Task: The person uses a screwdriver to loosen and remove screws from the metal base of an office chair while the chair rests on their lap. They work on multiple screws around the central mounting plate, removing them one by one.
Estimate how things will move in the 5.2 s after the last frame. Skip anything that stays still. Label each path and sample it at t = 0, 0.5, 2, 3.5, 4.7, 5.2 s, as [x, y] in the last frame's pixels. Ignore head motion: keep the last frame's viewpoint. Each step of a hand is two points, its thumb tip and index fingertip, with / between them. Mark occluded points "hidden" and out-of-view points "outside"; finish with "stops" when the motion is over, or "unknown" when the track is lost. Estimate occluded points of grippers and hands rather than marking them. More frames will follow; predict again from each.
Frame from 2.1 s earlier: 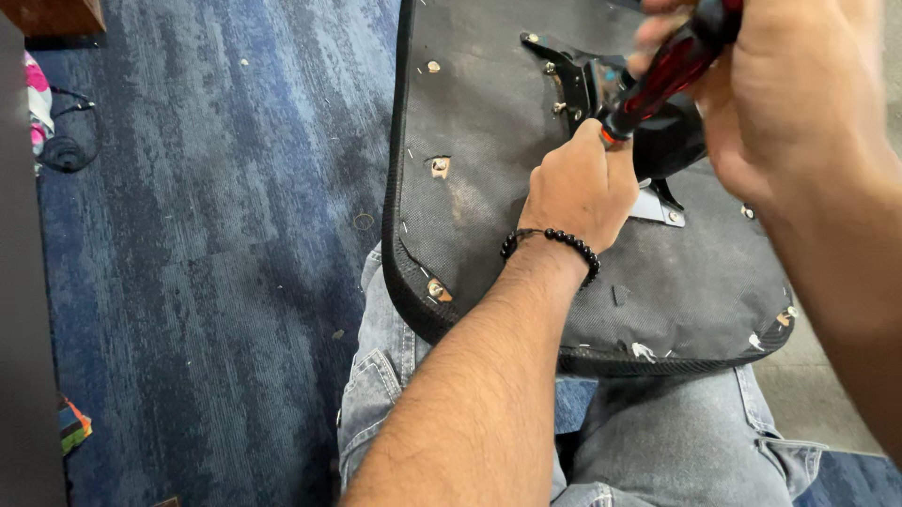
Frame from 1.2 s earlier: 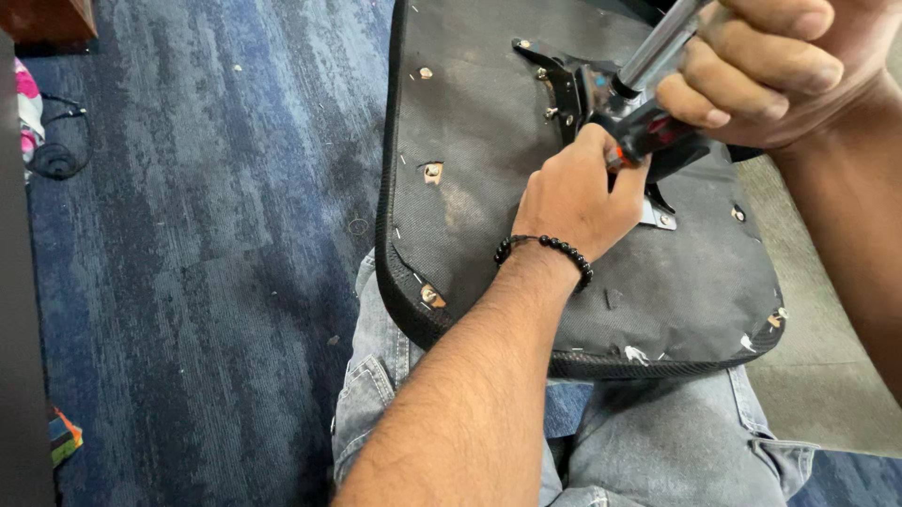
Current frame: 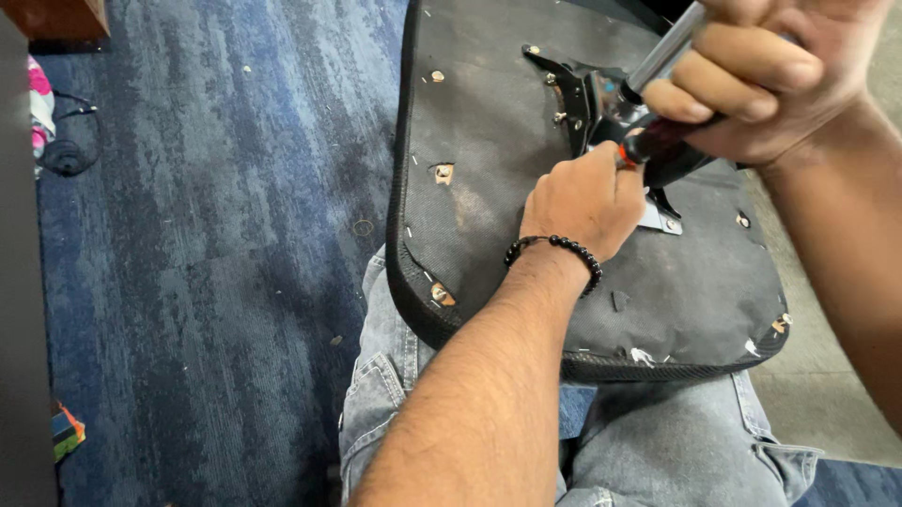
red and black screwdriver: [662, 132] [645, 122] [655, 101] [659, 112] [635, 86] [625, 92]
left hand: [635, 154]/[619, 170] [621, 128]/[610, 161] [609, 157]/[601, 157] [610, 161]/[602, 155] [600, 155]/[581, 147] [597, 153]/[572, 164]
right hand: outside/[762, 24] [700, 66]/[720, 53] [766, 54]/[666, 111] [691, 58]/[698, 62] [686, 44]/outside [653, 48]/[695, 15]

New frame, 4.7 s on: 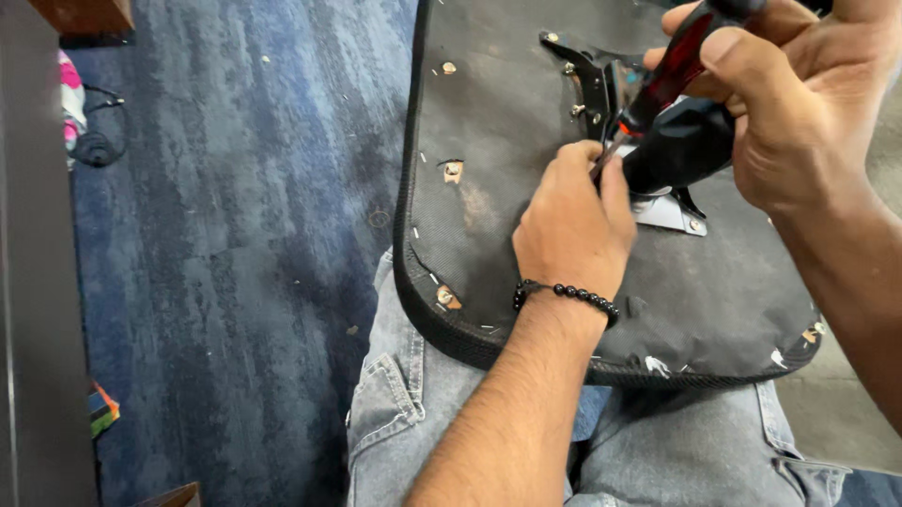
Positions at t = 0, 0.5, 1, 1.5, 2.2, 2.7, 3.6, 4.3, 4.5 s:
left hand: [617, 159]/[598, 150] [614, 157]/[587, 168] [618, 165]/[613, 146] [611, 160]/[601, 150] [611, 160]/[606, 145] [615, 160]/[609, 144] [615, 161]/[599, 166] [611, 163]/[605, 157] [609, 167]/[603, 160]
right hand: [713, 45]/outside [676, 49]/[724, 14] [742, 25]/[750, 19] [703, 46]/outside [734, 46]/outside [736, 47]/outside [730, 42]/[762, 17] [720, 43]/[693, 46] [709, 64]/[716, 58]

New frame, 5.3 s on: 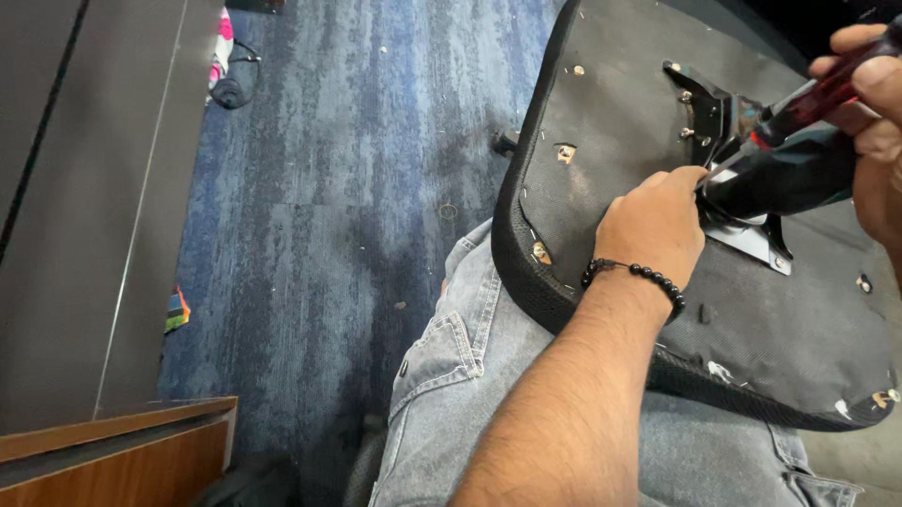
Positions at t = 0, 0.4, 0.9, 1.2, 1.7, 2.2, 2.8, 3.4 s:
red and black screwdriver: [798, 113] [789, 115] [785, 121] [793, 126] [788, 114] [779, 103] [775, 112] [783, 116]
right hand: [863, 88]/[850, 64] [835, 97]/[835, 95] [860, 102]/[845, 108] [883, 88]/[854, 93] outside/[863, 69] [879, 70]/[827, 46] [800, 91]/[800, 90] [760, 117]/[775, 103]

